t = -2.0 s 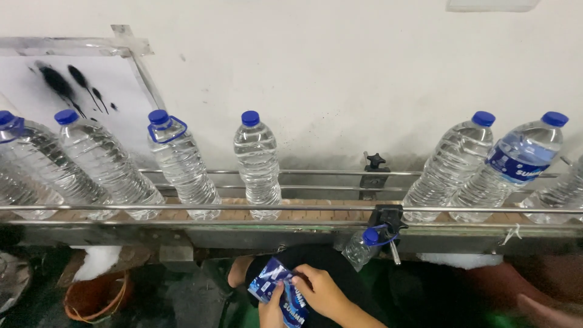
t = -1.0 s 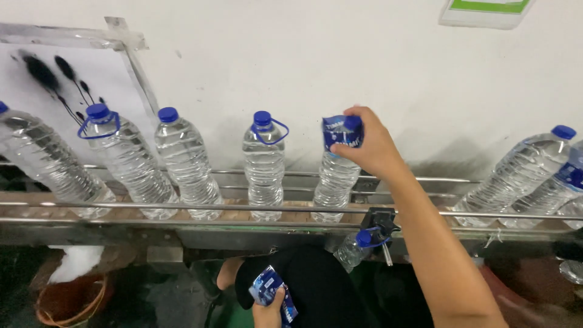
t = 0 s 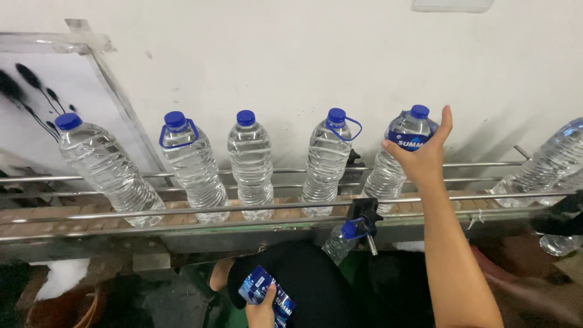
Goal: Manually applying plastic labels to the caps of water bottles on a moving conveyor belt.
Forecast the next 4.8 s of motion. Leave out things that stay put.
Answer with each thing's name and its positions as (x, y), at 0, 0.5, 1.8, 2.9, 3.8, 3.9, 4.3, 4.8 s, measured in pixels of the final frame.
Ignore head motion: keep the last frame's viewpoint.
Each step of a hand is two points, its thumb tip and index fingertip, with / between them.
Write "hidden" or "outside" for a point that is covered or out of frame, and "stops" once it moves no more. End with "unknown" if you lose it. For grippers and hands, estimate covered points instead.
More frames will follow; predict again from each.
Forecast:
stack of blue plastic labels: (267, 292) (281, 278) (314, 280) (301, 283) (316, 298) (316, 297) (313, 297) (274, 293)
blue plastic sleeve label: (410, 135) (436, 146) (539, 152) (539, 152) hidden hidden hidden hidden
blue plastic sleeve label: hidden hidden (411, 135) (582, 154) (582, 154) (582, 154) (582, 154) hidden
blue plastic sleeve label: hidden hidden hidden (329, 271) (435, 133) (443, 140) (472, 154) (553, 146)
left hand: (274, 283)/(254, 294) (288, 265)/(272, 262) (320, 266)/(313, 262) (308, 268)/(294, 268) (323, 287)/(314, 283) (322, 288)/(313, 285) (321, 290)/(313, 285) (277, 277)/(282, 280)
right hand: (386, 142)/(448, 108) (413, 161)/(473, 135) (387, 153)/(431, 107) (329, 271)/(323, 276) (408, 146)/(458, 105) (415, 152)/(480, 117) (427, 172)/(496, 158) (279, 277)/(278, 256)

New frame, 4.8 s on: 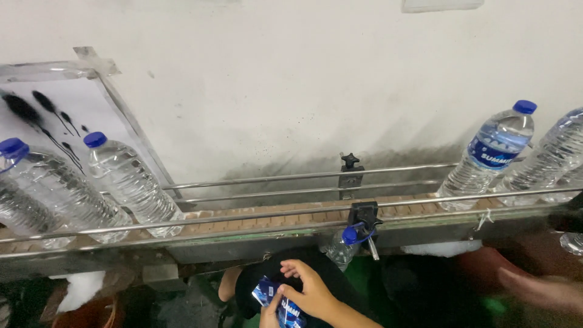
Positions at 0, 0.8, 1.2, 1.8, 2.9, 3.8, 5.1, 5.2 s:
stack of blue plastic labels: (278, 302) (273, 303) (272, 297) (190, 190) hidden (270, 306) (288, 309) (288, 309)
blue plastic sleeve label: hidden hidden (279, 291) (260, 126) (538, 146) stops
blue plastic sleeve label: hidden hidden hidden hidden (284, 301) (303, 138) (426, 155) (426, 155)
left hand: (282, 285)/(288, 288) (275, 288)/(277, 285) (289, 297)/(288, 288) (227, 186)/(177, 177) unknown
right hand: (280, 285)/(279, 264) (269, 298)/(282, 296) (284, 295)/(283, 297) (266, 144)/(270, 123) (276, 310)/(277, 287) (298, 155)/(315, 115) (248, 153)/(253, 142) (250, 163)/(248, 128)

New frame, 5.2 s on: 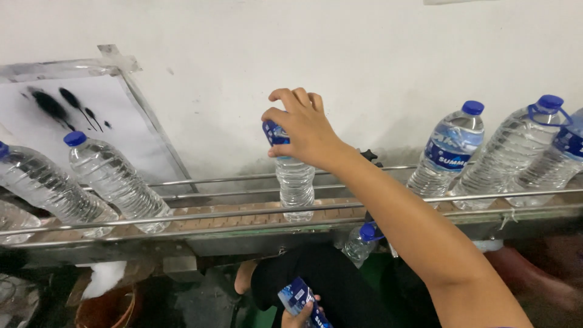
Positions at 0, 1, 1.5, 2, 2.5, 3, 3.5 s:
stack of blue plastic labels: (302, 302) (299, 300) (293, 300) (286, 301) (284, 308) (286, 304) (286, 300)
blue plastic sleeve label: (278, 133) (380, 153) (439, 145) stops
blue plastic sleeve label: hidden hidden hidden hidden (289, 296) (262, 129) (315, 134)
right hand: (269, 157)/(268, 122) (362, 167)/(413, 128) (293, 281)/(297, 249) (284, 295)/(284, 275) (288, 296)/(293, 303) (257, 148)/(263, 146) (303, 159)/(322, 100)

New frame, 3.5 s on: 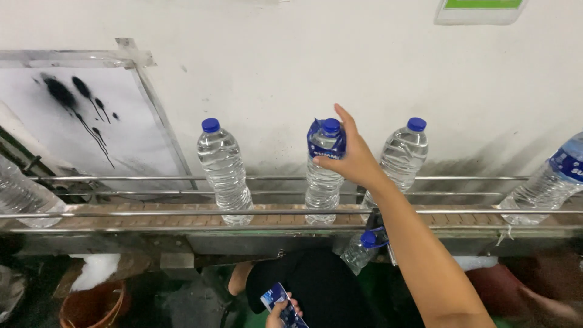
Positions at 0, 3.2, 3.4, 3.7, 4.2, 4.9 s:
stack of blue plastic labels: (282, 304) (277, 297) (270, 301) (276, 303) (283, 303) (279, 298)
blue plastic sleeve label: (326, 140) (573, 160) (573, 160) hidden hidden hidden
blue plastic sleeve label: hidden hidden hidden (292, 301) (318, 128) (378, 155)
right hand: (314, 162)/(335, 107) (277, 301)/(275, 276) (276, 305)/(279, 287) (285, 303)/(279, 305) (309, 148)/(310, 132) (357, 172)/(411, 133)

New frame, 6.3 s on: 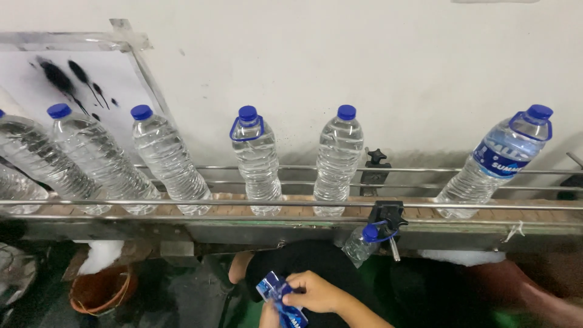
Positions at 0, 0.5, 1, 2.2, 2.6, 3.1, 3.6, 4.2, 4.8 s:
stack of blue plastic labels: (279, 297) (283, 295) (282, 290) (279, 297) (285, 297) (279, 294) (282, 294) (293, 283) (317, 257)
blue plastic sleeve label: (286, 295) (292, 117) (343, 132) (469, 148) stops
blue plastic sleeve label: hidden hidden hidden (293, 296) (347, 96) (387, 115) (423, 141) (478, 133) (571, 150)
left hand: (289, 292)/(291, 296) (291, 287)/(290, 282) (291, 282)/(292, 286) (281, 290)/(282, 290) (290, 290)/(290, 282) (292, 283)/(292, 290) (292, 282)/(292, 288) (305, 274)/(292, 276) (333, 247)/(327, 241)
right hand: (285, 297)/(280, 299) (294, 140)/(303, 131) (331, 153)/(381, 97) (285, 298)/(285, 297) (329, 128)/(334, 128) (363, 126)/(395, 93) (391, 149)/(443, 114) (441, 141)/(498, 106) (343, 254)/(346, 245)

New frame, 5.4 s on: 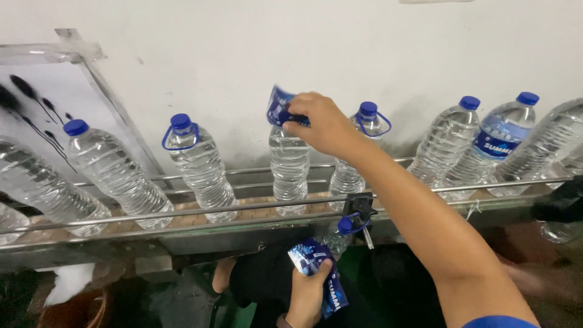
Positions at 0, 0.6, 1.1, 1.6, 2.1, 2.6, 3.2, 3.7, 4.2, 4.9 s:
stack of blue plastic labels: (318, 272) (298, 261) (284, 252) (297, 259) (303, 264) (279, 261) (287, 266) (265, 263) (286, 270) (291, 275)
blue plastic sleeve label: (287, 108) (341, 151) (465, 142) (465, 142) (465, 142) (465, 142) (465, 142) hidden hidden hidden
blue plastic sleeve label: hidden hidden (306, 194) (329, 124) (374, 148) (450, 144) (450, 144) (450, 144) (450, 144) hidden
blue plastic sleeve label: hidden hidden hidden hidden hidden (290, 227) (312, 143) (352, 155) stops
blue plastic sleeve label: hidden hidden hidden hidden hidden hidden hidden (284, 261) (233, 95) (276, 135)
left hand: (327, 257)/(320, 250) (304, 245)/(300, 242) (292, 234)/(290, 234) (307, 246)/(301, 244) (307, 249)/(304, 245) (282, 242)/(285, 243) (293, 253)/(284, 249) (273, 246)/(269, 239) (288, 258)/(287, 247) (299, 261)/(291, 259)
right hand: (287, 124)/(290, 120) (330, 167)/(374, 132) (317, 200)/(313, 202) (324, 145)/(339, 95) (356, 165)/(408, 129) (294, 232)/(292, 231) (294, 160)/(331, 111) (282, 248)/(287, 237) (222, 132)/(224, 132) (264, 154)/(295, 94)

